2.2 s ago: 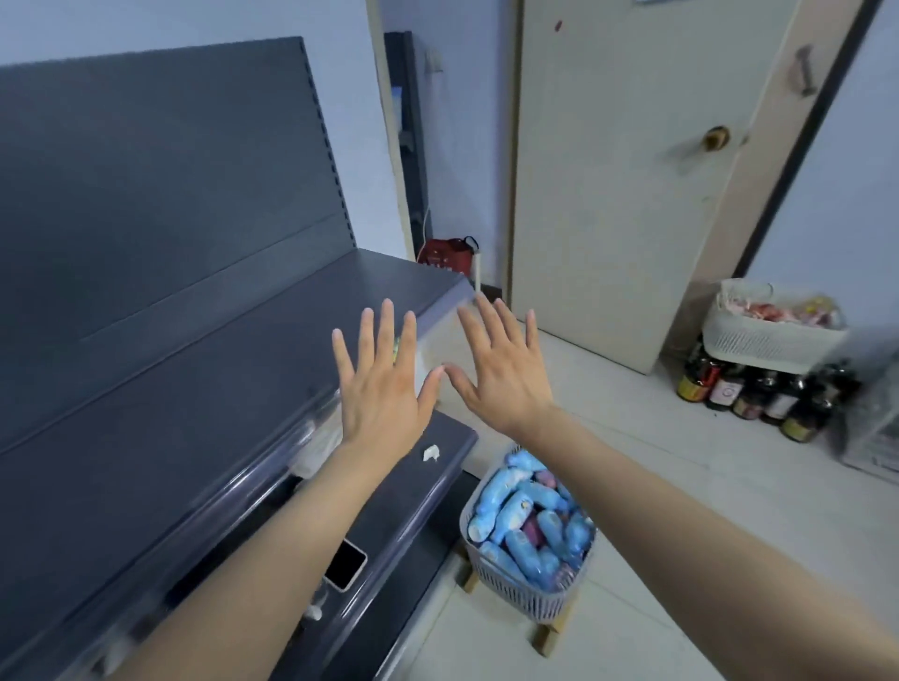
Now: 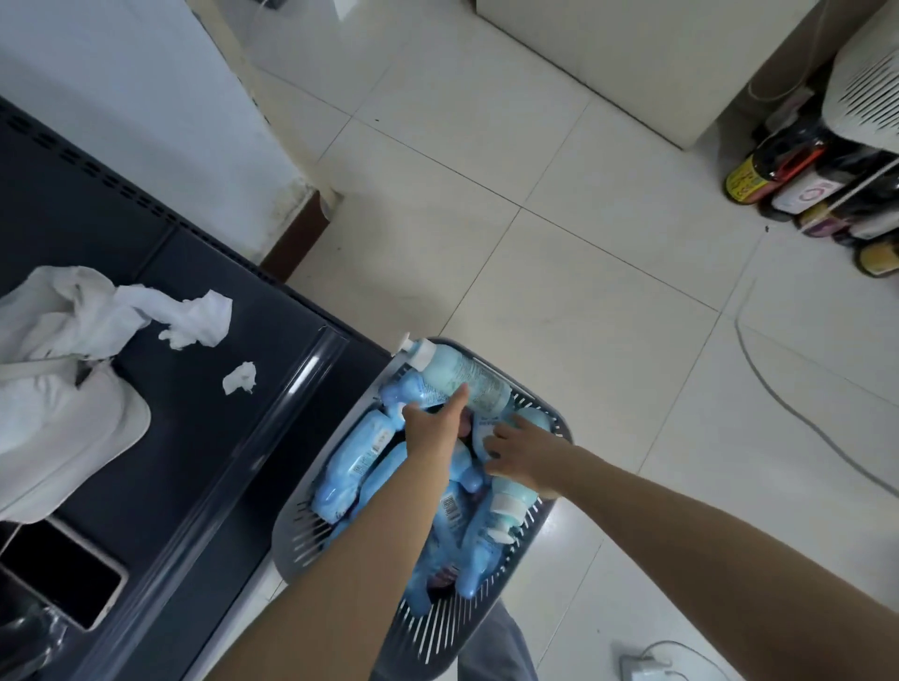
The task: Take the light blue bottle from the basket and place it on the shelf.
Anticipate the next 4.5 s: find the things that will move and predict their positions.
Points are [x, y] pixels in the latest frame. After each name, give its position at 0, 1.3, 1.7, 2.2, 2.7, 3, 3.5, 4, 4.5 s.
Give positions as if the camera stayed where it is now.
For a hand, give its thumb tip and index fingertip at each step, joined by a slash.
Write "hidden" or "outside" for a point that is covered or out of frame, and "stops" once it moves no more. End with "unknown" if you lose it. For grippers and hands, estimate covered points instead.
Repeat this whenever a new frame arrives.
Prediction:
light blue pump bottle: [461, 376] [247, 424] hidden hidden hidden hidden hidden hidden hidden
light blue pump bottle: [515, 482] [439, 398] hidden hidden hidden hidden hidden hidden hidden
left hand: [468, 383]/[424, 404] [326, 463]/[252, 424] unknown
right hand: [543, 493]/[505, 483] [386, 532]/[377, 406] unknown

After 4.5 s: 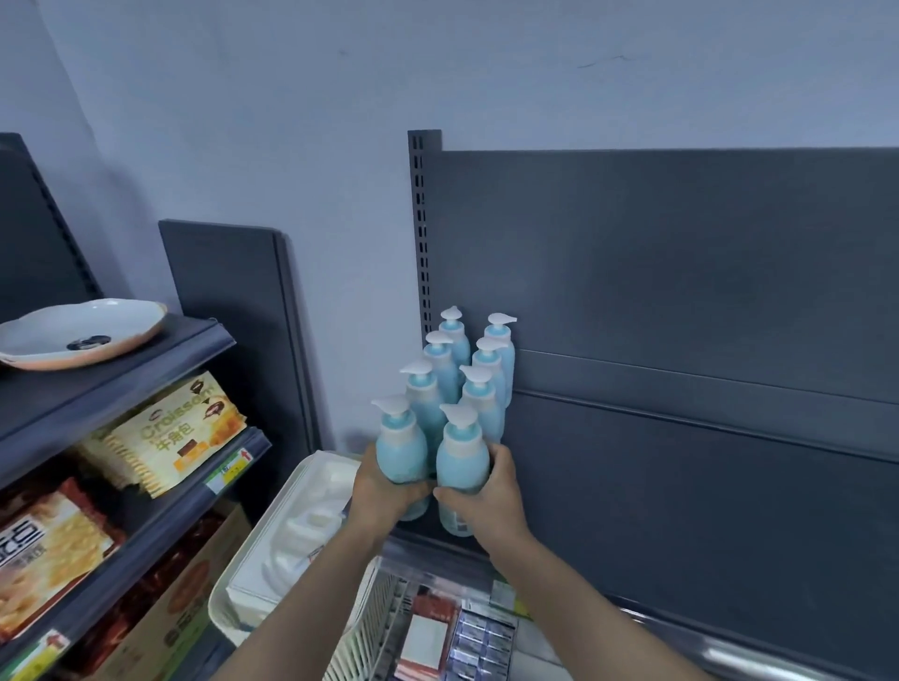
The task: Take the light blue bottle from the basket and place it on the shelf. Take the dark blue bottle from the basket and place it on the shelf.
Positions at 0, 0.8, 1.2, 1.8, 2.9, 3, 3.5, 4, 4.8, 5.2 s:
left hand: [441, 488]/[410, 447] [733, 404]/[690, 341] outside unknown
right hand: [432, 493]/[472, 444] [756, 407]/[786, 363] outside unknown

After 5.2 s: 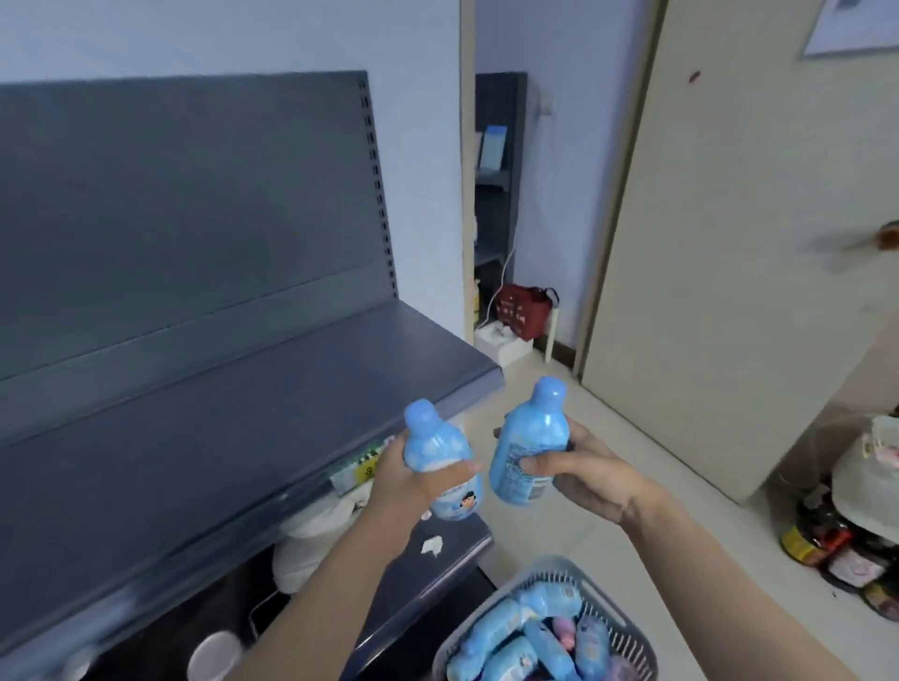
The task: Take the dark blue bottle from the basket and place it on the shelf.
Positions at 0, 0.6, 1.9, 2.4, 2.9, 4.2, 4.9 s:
dark blue capped bottle: [442, 463] outside outside outside outside outside hidden
dark blue capped bottle: [530, 445] [136, 436] outside outside outside outside hidden
left hand: [478, 472]/[455, 447] outside outside outside outside outside [303, 437]/[301, 373]
right hand: [524, 475]/[506, 434] [107, 476]/[107, 426] outside outside outside outside [333, 426]/[373, 369]

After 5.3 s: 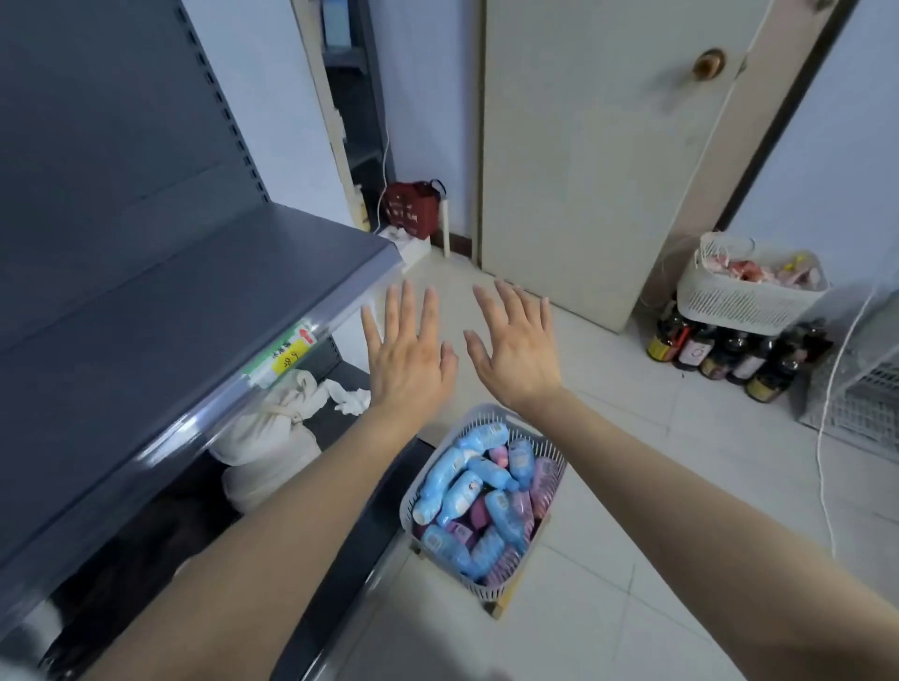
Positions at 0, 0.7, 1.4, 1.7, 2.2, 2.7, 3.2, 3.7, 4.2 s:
dark blue capped bottle: [447, 548] [447, 548] [447, 548] [449, 551] [450, 555] [459, 557] [450, 465] [424, 350] [223, 302]
dark blue capped bottle: [506, 518] [506, 518] [506, 518] [504, 520] [505, 528] [513, 516] [490, 441] [481, 319] [307, 240]
left hand: [443, 345]/[425, 295] [469, 427]/[470, 378] [438, 547]/[461, 519] [451, 570]/[456, 556] [457, 542]/[462, 536] [455, 552]/[465, 541] [472, 465]/[462, 463] [451, 352]/[431, 339] [279, 290]/[227, 275]
right hand: [470, 328]/[480, 291] [510, 425]/[509, 383] [529, 537]/[506, 522] [522, 556]/[506, 541] [497, 520]/[486, 504] [520, 523]/[506, 516] [486, 456]/[490, 433] [472, 326]/[469, 310] [285, 251]/[274, 212]

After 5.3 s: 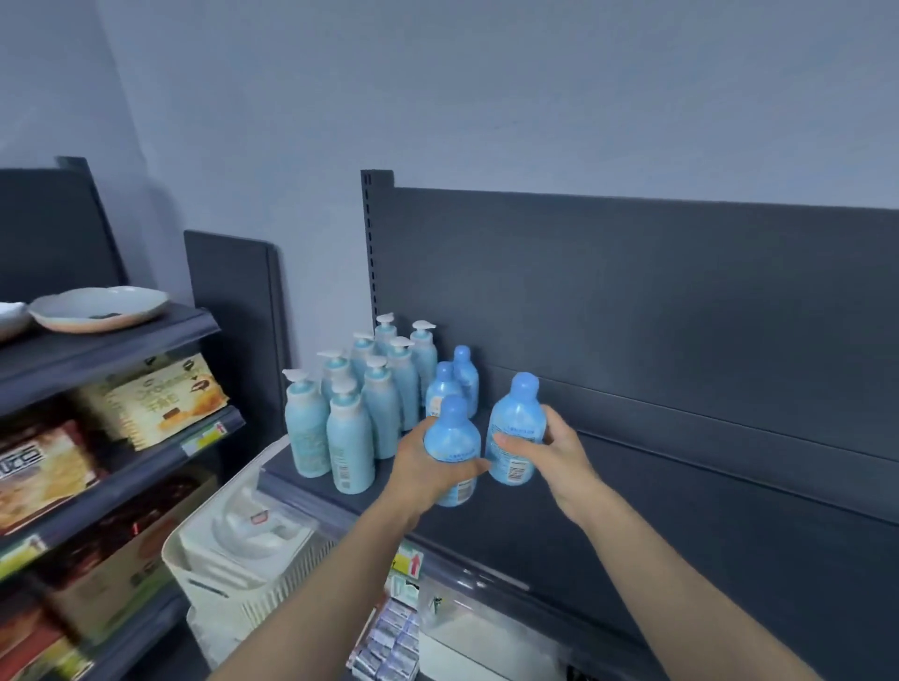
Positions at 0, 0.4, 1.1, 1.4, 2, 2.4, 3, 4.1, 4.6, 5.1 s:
dark blue capped bottle: [452, 451] [417, 462] [408, 452] stops
dark blue capped bottle: [515, 431] [459, 437] [434, 424] [429, 420] [431, 428] stops
left hand: [489, 466]/[463, 434] [448, 473]/[428, 448] [436, 472]/[402, 439] [437, 470]/[395, 430] [573, 368]/[556, 336] [873, 479]/[851, 408] unknown
right hand: [495, 441]/[508, 413] [441, 449]/[452, 423] [416, 454]/[429, 416] [415, 450]/[429, 413] [588, 371]/[621, 344] outside unknown

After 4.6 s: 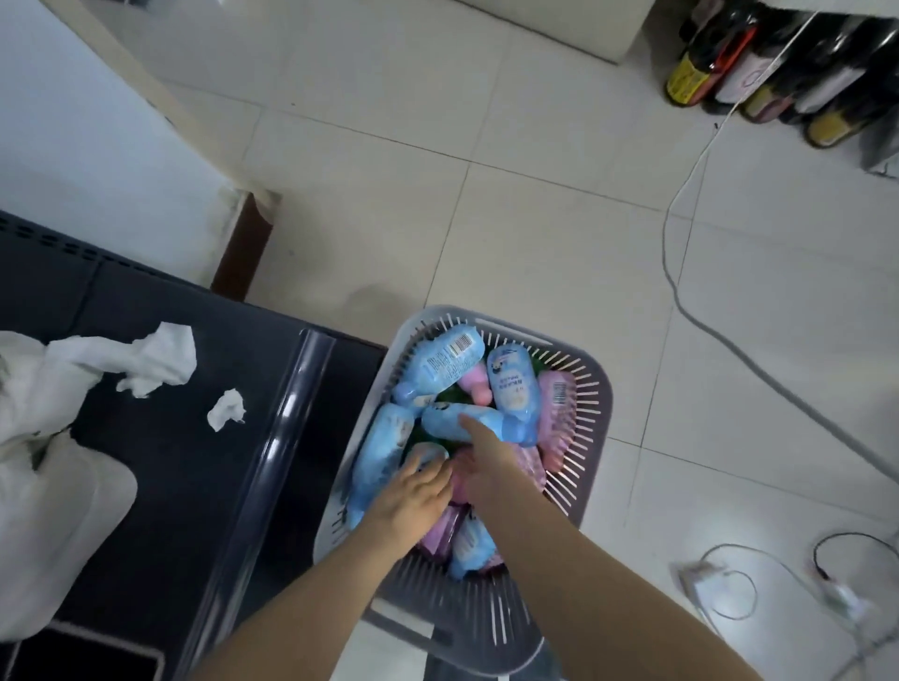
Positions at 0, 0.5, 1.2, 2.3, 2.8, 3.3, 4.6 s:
dark blue capped bottle: [423, 470] [415, 530] [432, 493] hidden hidden hidden hidden
dark blue capped bottle: [471, 424] [471, 431] [539, 396] hidden hidden hidden hidden
left hand: [416, 519]/[415, 513] [429, 524]/[444, 497] [472, 555]/[418, 493] unknown
right hand: [449, 415]/[453, 436] [458, 396]/[460, 432] [518, 385]/[536, 371] unknown

